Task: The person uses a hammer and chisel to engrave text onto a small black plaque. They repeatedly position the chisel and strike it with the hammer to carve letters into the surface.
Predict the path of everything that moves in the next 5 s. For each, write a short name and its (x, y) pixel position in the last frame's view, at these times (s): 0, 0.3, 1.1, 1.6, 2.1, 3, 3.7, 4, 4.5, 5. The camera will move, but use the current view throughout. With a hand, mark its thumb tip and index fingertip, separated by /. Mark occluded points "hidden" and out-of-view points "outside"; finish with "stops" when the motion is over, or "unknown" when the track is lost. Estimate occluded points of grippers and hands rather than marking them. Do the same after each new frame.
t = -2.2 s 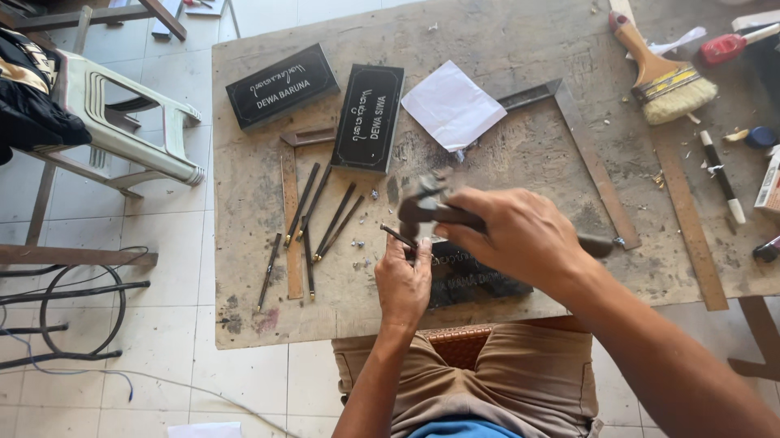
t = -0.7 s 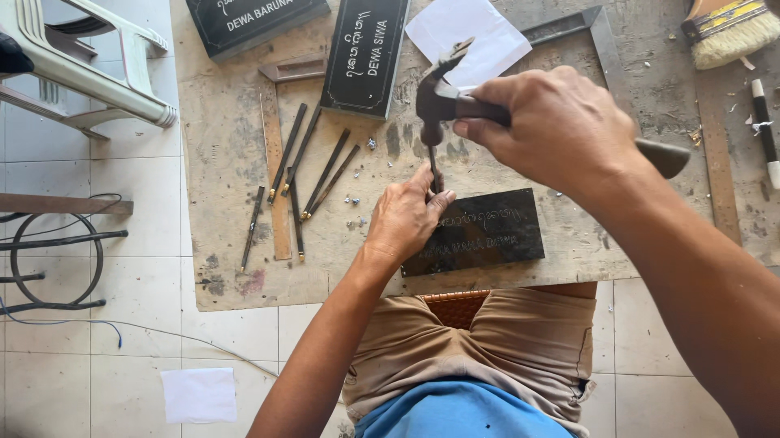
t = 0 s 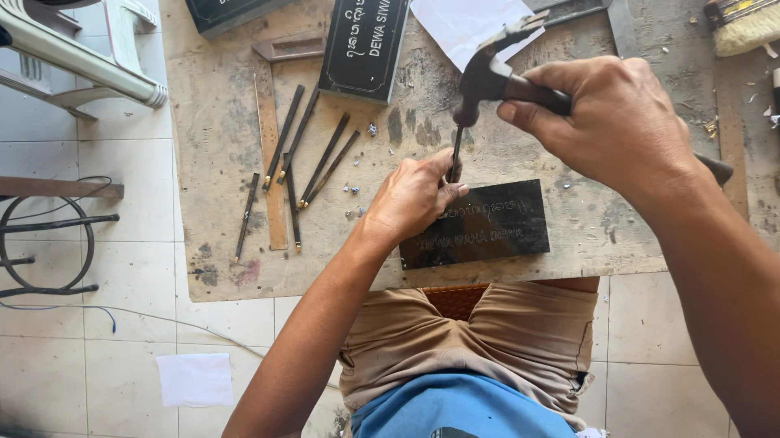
claw hammer: (546, 97) (534, 94) (514, 202) (522, 202) (500, 175) (473, 109) (554, 95) (564, 103) (563, 112) (498, 189)
thin metal chisel: (457, 153) (454, 157) (252, 184) (319, 192) (398, 188) (415, 176) (452, 160) (463, 159) (463, 160) (398, 235)
left hand: (465, 190)/(450, 182) (462, 193)/(449, 180) (263, 176)/(270, 163) (351, 190)/(340, 193) (428, 197)/(421, 197) (441, 188)/(427, 188) (459, 194)/(450, 180) (462, 195)/(452, 181) (462, 197)/(449, 181) (426, 219)/(416, 228)
right hand: (498, 108)/(510, 91) (490, 103)/(503, 87) (491, 199)/(494, 186) (502, 191)/(502, 188) (474, 187)/(475, 164) (438, 107)/(459, 115) (518, 109)/(518, 95) (532, 112)/(538, 101) (528, 122)/(532, 117) (468, 206)/(474, 184)

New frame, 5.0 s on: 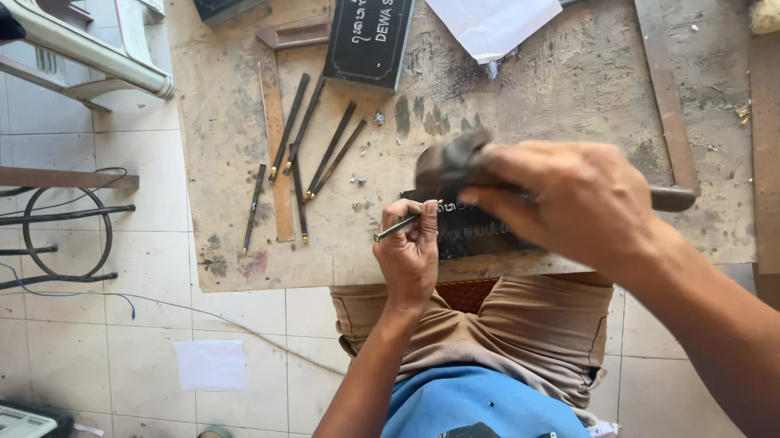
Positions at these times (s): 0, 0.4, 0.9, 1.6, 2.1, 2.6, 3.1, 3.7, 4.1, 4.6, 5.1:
claw hammer: (506, 176) (461, 235) (458, 243) (435, 214) (416, 157) (460, 105) (498, 72) (524, 93) (478, 117) (569, 182) (552, 183)
thin metal chisel: (402, 224) hidden hidden hidden (412, 187) (427, 165) (451, 150) (457, 157) (442, 171) (389, 153) (341, 136)
black plaque with faint, partly engraved lettering: (475, 226) (475, 226) (475, 226) (475, 226) (475, 226) (475, 226) (475, 226) (475, 226) (475, 226) (493, 218) (471, 221)
left hand: (431, 208)/(421, 217) (426, 223)/(418, 213) (431, 226)/(430, 220) (423, 223)/(424, 236) (441, 201)/(429, 192) (448, 196)/(432, 190) (455, 194)/(448, 182) (457, 198)/(449, 184) (453, 200)/(440, 188) (418, 163)/(405, 130) (343, 145)/(340, 137)
right hand: (474, 194)/(480, 171) (431, 255)/(413, 216) (445, 244)/(396, 225) (420, 212)/(390, 186) (369, 169)/(384, 133) (422, 120)/(441, 74) (460, 89)/(472, 70) (479, 107)/(490, 81) (443, 133)/(456, 100) (543, 175)/(545, 165) (524, 181)/(532, 168)

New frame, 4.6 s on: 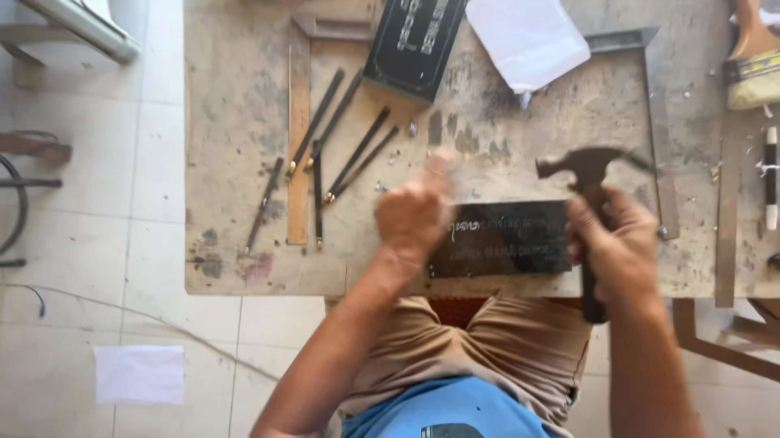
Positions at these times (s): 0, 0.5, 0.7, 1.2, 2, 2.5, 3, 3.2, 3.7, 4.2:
claw hammer: (594, 213) (567, 211) (566, 213) (574, 213) (637, 231) (625, 217) (577, 177) (578, 166) (581, 126) (619, 111)
thin metal chisel: (422, 165) (372, 142) (368, 184) (357, 143) (419, 189) hidden hidden hidden (480, 176) (489, 170)
black plaque with faint, partly engraved lettering: (502, 238) (485, 239) (483, 239) (490, 236) (499, 244) stops
left hand: (448, 179)/(439, 144) (374, 150)/(370, 142) (377, 193)/(362, 183) (364, 152)/(344, 137) (459, 205)/(444, 174) (457, 220)/(460, 241) (467, 209)/(464, 215) (476, 202)/(467, 210) (502, 196)/(490, 198) (507, 197)/(494, 192)
right hand: (571, 204)/(570, 195) (545, 207)/(548, 196) (546, 214)/(544, 199) (553, 211)/(551, 203) (607, 251)/(621, 222) (583, 231)/(591, 195) (529, 180)/(558, 172) (532, 166)/(564, 163) (550, 119)/(549, 117) (571, 103)/(581, 98)

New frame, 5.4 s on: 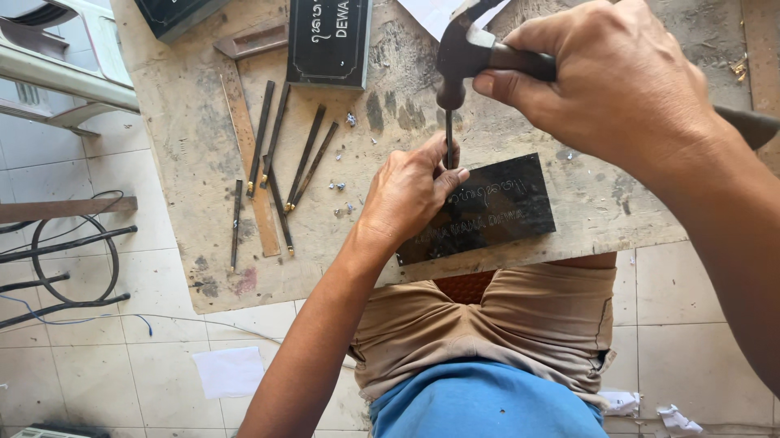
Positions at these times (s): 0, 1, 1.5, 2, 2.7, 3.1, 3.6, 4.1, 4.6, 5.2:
claw hammer: (536, 66) (518, 96) (465, 100) (481, 88) (496, 71) (519, 57) (560, 182) (550, 174) (544, 178) (539, 144)
thin metal chisel: (450, 142) (420, 158) (419, 161) (429, 159) (439, 151) (448, 145) (416, 159) (383, 172) (371, 166) (416, 167)
left hand: (466, 174)/(453, 161) (447, 181)/(435, 173) (445, 184)/(431, 178) (451, 187)/(436, 180) (456, 188)/(443, 179) (461, 187)/(451, 175) (442, 235)/(449, 217) (406, 186)/(409, 170) (396, 169)/(385, 166) (449, 171)/(434, 177)
right hand: (476, 81)/(500, 64) (462, 114)/(479, 81) (409, 120)/(433, 84) (428, 103)/(453, 81) (452, 90)/(473, 60) (469, 80)/(486, 68) (536, 169)/(539, 169) (520, 167)/(523, 172) (515, 171)/(518, 168) (499, 161)/(496, 134)

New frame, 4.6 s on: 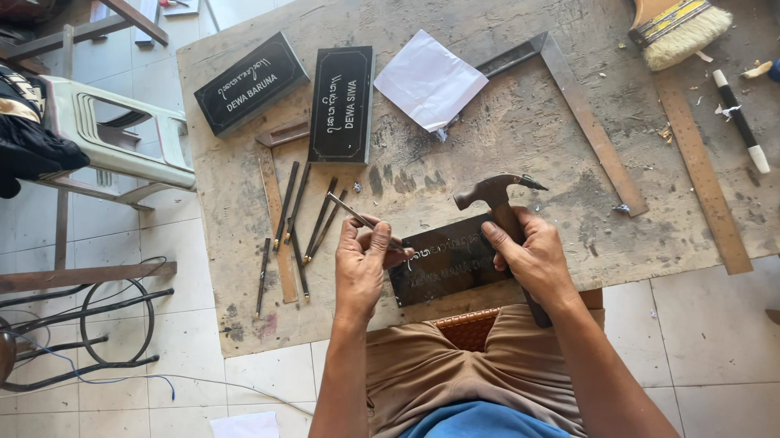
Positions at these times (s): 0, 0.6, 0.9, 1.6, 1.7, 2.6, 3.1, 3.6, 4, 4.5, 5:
claw hammer: (508, 226) (477, 198) (443, 189) (454, 148) (458, 143) (516, 154) (530, 162) (453, 182) (433, 169) (455, 148) (470, 143)
thin metal chisel: (366, 221) (402, 221) (409, 224) (415, 202) (418, 201) (451, 199) (414, 191) (411, 210) (416, 211) (427, 205) (434, 202)
left hand: (384, 223)/(377, 221) (428, 223)/(417, 229) (429, 225)/(420, 232) (437, 223)/(427, 222) (439, 223)/(428, 221) (451, 234)/(439, 222) (436, 222)/(429, 206) (430, 231)/(422, 225) (432, 235)/(423, 227) (437, 235)/(429, 228) (442, 234)/(434, 226)
right hand: (483, 222)/(487, 219) (448, 212)/(447, 193) (410, 201)/(421, 180) (415, 161)/(427, 148) (422, 163)/(428, 144) (481, 167)/(486, 152) (498, 178)/(503, 155) (419, 194)/(423, 164) (400, 181)/(408, 152) (426, 164)/(433, 143) (442, 163)/(448, 147)

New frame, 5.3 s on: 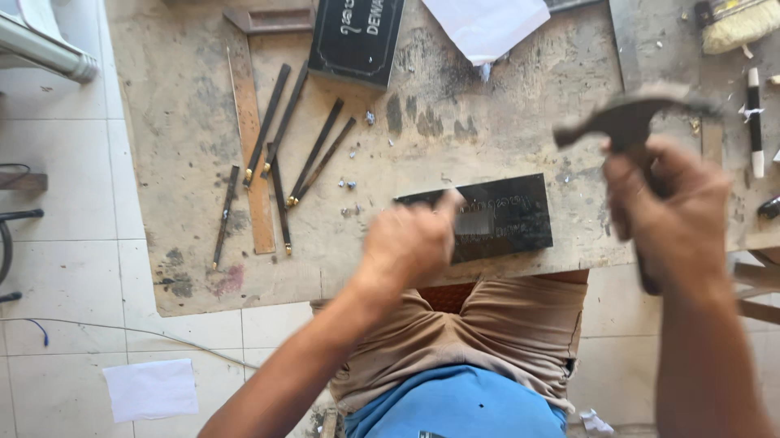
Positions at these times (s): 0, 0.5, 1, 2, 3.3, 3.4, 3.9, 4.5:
claw hammer: (636, 164) (564, 254) (592, 232) (578, 92) (659, 169) (648, 179) (650, 212) (655, 250)
thin metal chisel: (443, 172) (392, 201) (338, 160) (461, 161) (520, 178) (526, 178) (530, 192) (530, 211)
left hand: (443, 219)/(467, 194) (393, 208)/(392, 207) (377, 176)/(387, 168) (481, 187)/(466, 182) (482, 202)/(486, 202) (488, 205)/(496, 207) (483, 202)/(489, 205) (484, 206)/(495, 210)
right hand: (603, 165)/(602, 158) (536, 260)/(544, 245) (566, 241)/(564, 229) (534, 96)/(535, 87) (622, 164)/(629, 148) (620, 178)/(630, 157) (624, 205)/(627, 197) (620, 236)/(625, 254)

